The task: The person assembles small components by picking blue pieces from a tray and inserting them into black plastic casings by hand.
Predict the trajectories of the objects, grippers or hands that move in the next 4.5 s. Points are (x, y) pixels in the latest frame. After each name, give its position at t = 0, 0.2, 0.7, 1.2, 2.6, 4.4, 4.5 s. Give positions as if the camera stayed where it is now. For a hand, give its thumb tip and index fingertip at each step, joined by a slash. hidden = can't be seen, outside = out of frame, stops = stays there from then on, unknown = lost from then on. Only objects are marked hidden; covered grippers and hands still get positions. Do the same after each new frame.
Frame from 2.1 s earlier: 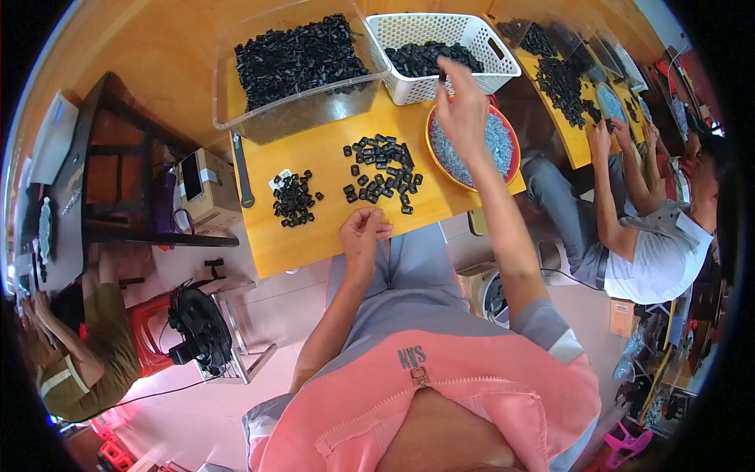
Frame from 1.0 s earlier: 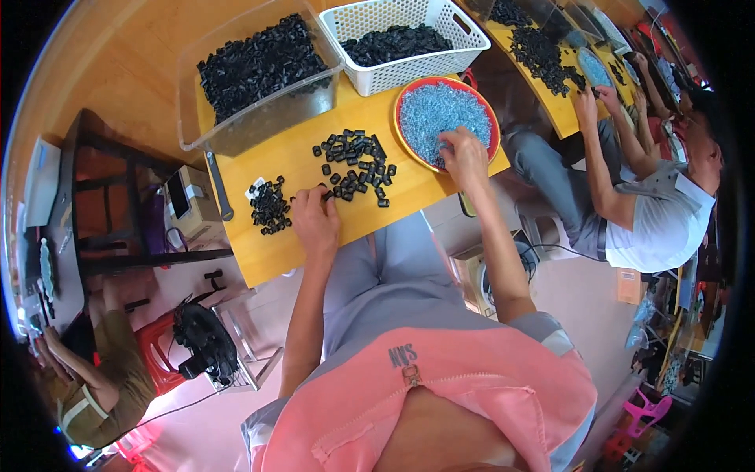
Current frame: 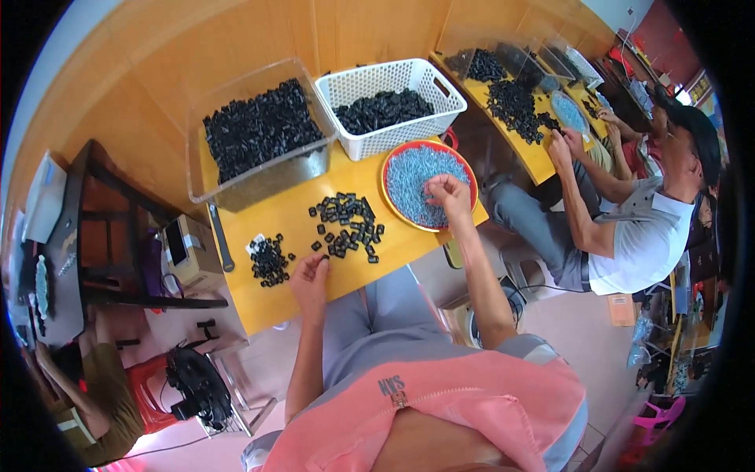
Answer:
tiny translucent blue piece: (427, 186) (430, 180) (435, 185) (430, 180) (437, 169) (336, 262) (335, 263)
right hand: (433, 184)/(431, 181) (436, 179)/(433, 178) (439, 189)/(437, 184) (433, 180)/(429, 179) (440, 169)/(434, 172) (338, 263)/(343, 258) (336, 264)/(341, 259)

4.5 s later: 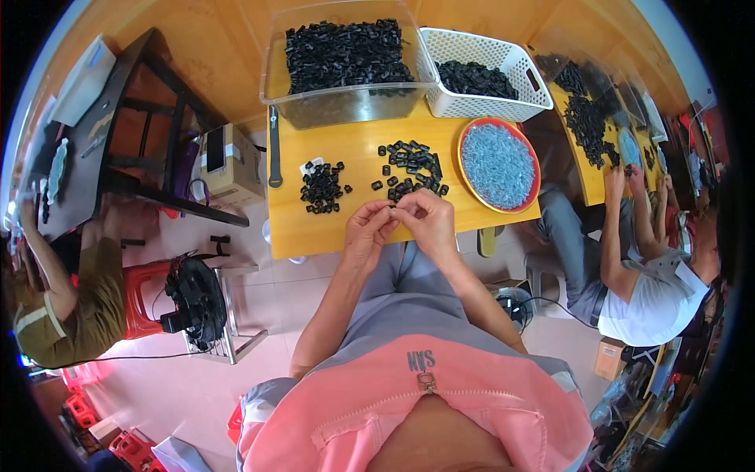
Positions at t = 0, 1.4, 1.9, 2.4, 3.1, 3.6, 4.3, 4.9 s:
black plastic casing: (392, 208) (393, 204) (400, 206) (401, 207) (406, 213) (407, 213) (408, 204) hidden
left hand: (385, 210)/(386, 202) (385, 206)/(385, 198) (390, 207)/(390, 200) (392, 209)/(393, 201) (401, 215)/(399, 211) (405, 214)/(402, 212) (404, 207)/(402, 206) (399, 205)/(396, 206)
right hand: (395, 211)/(402, 207) (410, 202)/(403, 193) (416, 204)/(410, 195) (414, 208)/(410, 200) (415, 212)/(411, 207) (413, 210)/(409, 210) (411, 214)/(411, 194) (404, 213)/(404, 197)

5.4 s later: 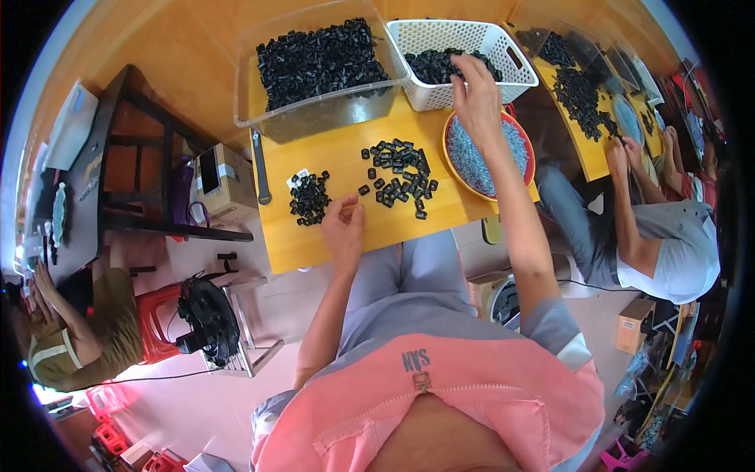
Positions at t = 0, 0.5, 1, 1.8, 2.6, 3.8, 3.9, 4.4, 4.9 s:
black plastic casing: (363, 190) (365, 191) (362, 202) (378, 207) (366, 223) (298, 178) (305, 178) (328, 175) (333, 188)
pile of small black parts: (309, 198) (309, 198) (309, 198) (309, 198) (309, 198) (317, 197) (323, 196) (345, 192) (342, 191)
small black plastic insert: hidden hidden hidden hidden hidden (344, 169) (353, 172) (394, 190) (398, 198)
tiny translucent blue piece: hidden hidden hidden (405, 187) (370, 220) hidden hidden hidden hidden
left hand: (360, 205)/(356, 198) (366, 196)/(364, 184) (363, 205)/(362, 196) (380, 214)/(374, 201) (377, 224)/(372, 215) (304, 177)/(300, 173) (310, 177)/(305, 173) (334, 173)/(330, 168) (331, 190)/(325, 184)
right hand: (460, 82)/(459, 65) (478, 170)/(481, 160) (475, 154)/(476, 147) (410, 193)/(409, 191) (375, 219)/(380, 215) (346, 172)/(342, 164) (355, 175)/(353, 166) (394, 195)/(393, 186) (400, 203)/(396, 194)

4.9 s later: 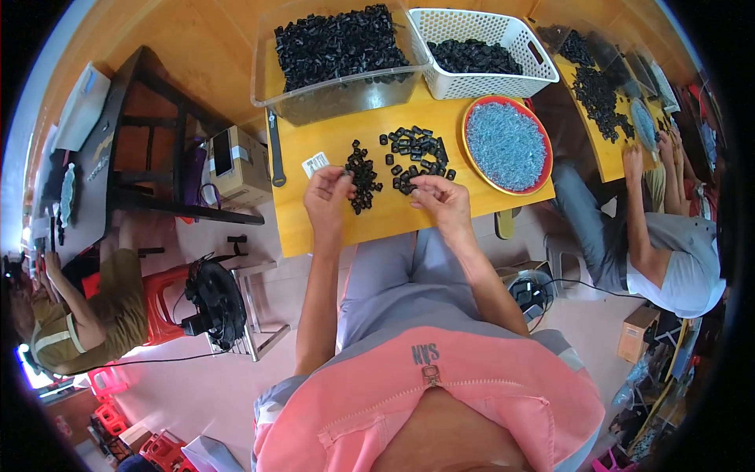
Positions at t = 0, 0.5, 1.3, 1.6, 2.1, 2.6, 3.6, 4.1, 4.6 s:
black plastic casing: (348, 173) (393, 196) (405, 202) (407, 203) (408, 198) (406, 195) (414, 198) (411, 201) hidden
left hand: (345, 176)/(339, 170) (392, 203)/(387, 193) (404, 208)/(401, 200) (406, 207)/(404, 202) (408, 203)/(406, 200) (404, 200)/(402, 198) (409, 200)/(414, 200) (406, 200)/(412, 199) (401, 194)/(406, 189)
right hand: (415, 192)/(411, 182) (412, 196)/(408, 186) (416, 200)/(415, 196) (415, 203)/(415, 199) (418, 197)/(418, 194) (414, 203)/(412, 190) (419, 205)/(419, 186) (415, 204)/(415, 189) (479, 73)/(483, 56)

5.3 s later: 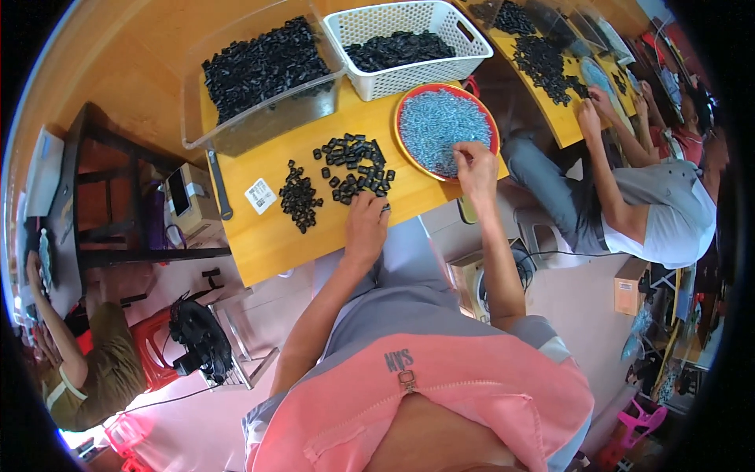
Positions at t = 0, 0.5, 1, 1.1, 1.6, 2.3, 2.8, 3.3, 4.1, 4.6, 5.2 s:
black plastic casing: (386, 208) (362, 214) (365, 218) (365, 218) (366, 218) (371, 215) (369, 215) (367, 214) (358, 218) (334, 221) (305, 224)
tiny translucent blue piece: hidden hidden hidden hidden hidden (440, 125) (439, 128) (428, 133) (366, 214) hidden hidden
left hand: (386, 212)/(384, 203) (362, 217)/(360, 211) (365, 222)/(364, 217) (366, 221)/(364, 216) (367, 221)/(366, 217) (367, 220)/(369, 213) (367, 219)/(368, 213) (364, 217)/(367, 211) (360, 221)/(361, 213) (338, 221)/(341, 214) (304, 227)/(304, 219)
right hand: (457, 153)/(457, 148) (430, 141)/(429, 136) (432, 139)/(430, 133) (434, 138)/(432, 133) (436, 132)/(435, 129) (443, 122)/(439, 126) (445, 125)/(438, 120) (434, 139)/(429, 134) (368, 212)/(372, 212) (342, 216)/(345, 211) (326, 202)/(323, 195)

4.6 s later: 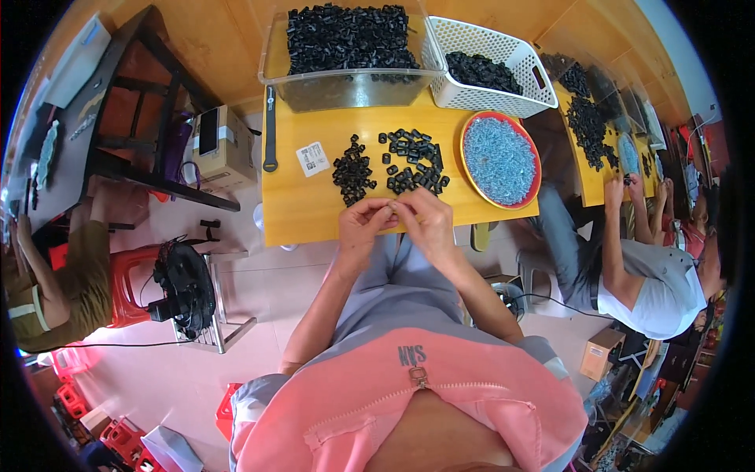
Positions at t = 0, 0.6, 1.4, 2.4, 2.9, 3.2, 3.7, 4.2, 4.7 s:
black plastic casing: (392, 206) (358, 200) (388, 204) (397, 210) (399, 214) (400, 214) (404, 203) (410, 204) hidden
left hand: (388, 208)/(392, 202) (352, 203)/(354, 196) (380, 206)/(384, 197) (393, 213)/(394, 206) (393, 215)/(395, 209) (396, 216)/(397, 211) (399, 205)/(400, 202) (402, 202)/(401, 197) (381, 208)/(381, 205)
right hand: (398, 204)/(402, 201) (374, 187)/(374, 179) (413, 196)/(404, 186) (408, 207)/(407, 202) (405, 212)/(407, 210) (409, 212)/(409, 212) (407, 211)/(408, 201) (411, 208)/(415, 194) (496, 83)/(504, 68)

